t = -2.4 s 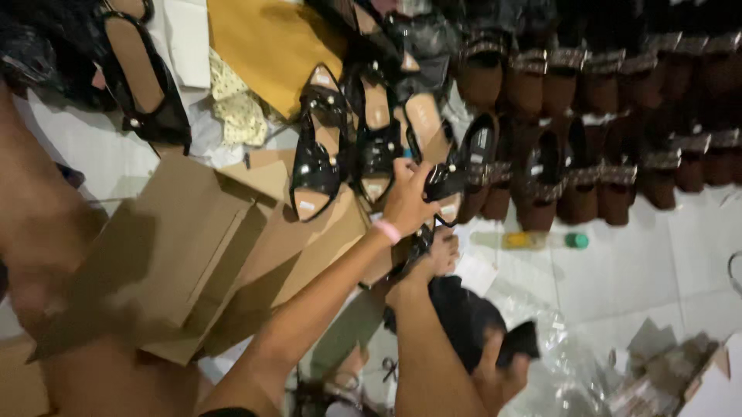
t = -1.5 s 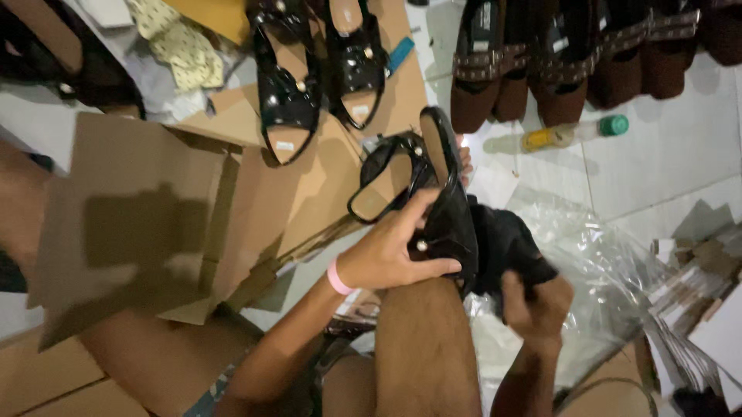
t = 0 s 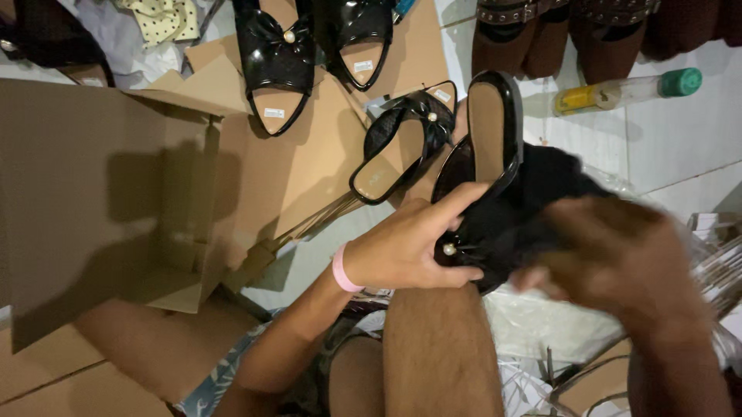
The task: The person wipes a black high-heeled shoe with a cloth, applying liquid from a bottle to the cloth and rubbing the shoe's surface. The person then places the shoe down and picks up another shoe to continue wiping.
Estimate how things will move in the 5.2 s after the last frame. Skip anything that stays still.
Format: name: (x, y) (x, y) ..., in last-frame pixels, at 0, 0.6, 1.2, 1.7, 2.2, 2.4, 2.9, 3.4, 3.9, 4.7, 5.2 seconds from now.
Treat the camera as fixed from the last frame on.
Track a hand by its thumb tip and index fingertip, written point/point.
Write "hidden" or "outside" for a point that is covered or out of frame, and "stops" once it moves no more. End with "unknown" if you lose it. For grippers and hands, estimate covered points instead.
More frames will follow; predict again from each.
black open-toe shoe with pearl bow: (481, 191) (473, 194) (467, 196) (467, 200) (471, 205) (467, 212) (449, 194) (450, 184) (461, 180) (444, 164) (460, 161)
black cloth: (545, 203) (529, 213) (514, 204) (522, 212) (521, 187) (510, 168) (572, 205) (570, 148) (562, 148) (571, 164) (545, 186)
clear bottle with green cap and yellow label: (626, 91) (626, 91) (626, 91) (626, 91) (626, 91) (626, 91) (626, 91) (626, 91) (626, 89) (690, 122) (630, 90)
left hand: (479, 280)/(499, 183) (475, 280)/(492, 192) (467, 283)/(477, 197) (461, 286)/(468, 189) (461, 290)/(473, 200) (460, 291)/(465, 183) (455, 262)/(435, 155) (418, 246)/(431, 149) (377, 194)/(399, 183) (446, 243)/(405, 147) (424, 201)/(406, 184)
right hand: (507, 284)/(539, 259) (505, 285)/(546, 254) (524, 233)/(547, 243) (501, 282)/(540, 255) (514, 214)/(537, 215) (528, 200)/(533, 211) (634, 220)/(651, 229) (657, 106)/(696, 101) (644, 94)/(723, 80) outside/(735, 138) (663, 92)/(709, 88)

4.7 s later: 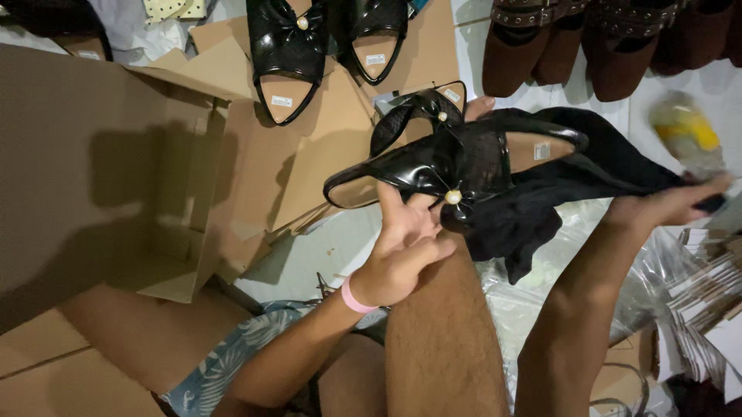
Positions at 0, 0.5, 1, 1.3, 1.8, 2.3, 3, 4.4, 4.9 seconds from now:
black open-toe shoe with pearl bow: (450, 166) (465, 163) (458, 162) (461, 165) (455, 159) (442, 157) (436, 171) (452, 199) (447, 201)
black cloth: (568, 174) (543, 193) (541, 199) (520, 206) (520, 198) (518, 185) (511, 206) (522, 233) (524, 229)
clear bottle with green cap and yellow label: (689, 139) (634, 103) stops
left hand: (446, 245)/(411, 145) (427, 202)/(409, 183) (412, 186)/(411, 181) (406, 183)/(413, 178) (407, 185)/(406, 173) (422, 199)/(411, 193) (417, 196)/(430, 183) (377, 180)/(460, 184) (361, 162)/(453, 175)
right hand: (735, 168)/(727, 157) (664, 108)/(708, 107) (559, 211)/(577, 221) (449, 223)/(497, 210) (448, 224)/(501, 209) (469, 209)/(506, 203) (437, 253)/(480, 238) (468, 271)/(507, 251) (485, 264)/(511, 265)

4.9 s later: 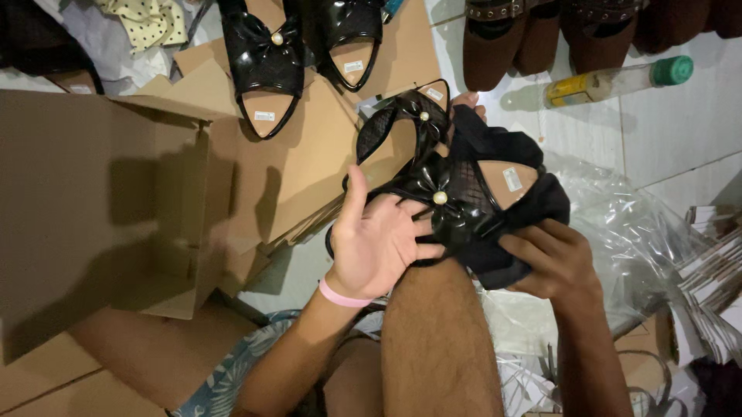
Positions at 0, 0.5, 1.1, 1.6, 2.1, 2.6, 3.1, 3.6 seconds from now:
black open-toe shoe with pearl bow: (438, 199) (443, 199) (444, 207) (439, 205) (436, 207) (449, 202) (440, 199) (467, 193)
black cloth: (522, 220) (516, 232) (503, 247) (503, 202) (503, 191) (556, 184) (538, 206) (534, 200)
left hand: (350, 167)/(442, 172) (353, 166)/(447, 180) (378, 210)/(451, 180) (413, 240)/(454, 208) (410, 240)/(454, 208) (379, 205)/(427, 188) (370, 208)/(405, 178) (376, 198)/(401, 191)
right hand: (486, 259)/(511, 257) (500, 277)/(512, 258) (481, 297)/(516, 277) (467, 250)/(506, 236) (468, 238)/(494, 228) (587, 200)/(588, 198) (515, 207)/(529, 194) (541, 166)/(533, 146)

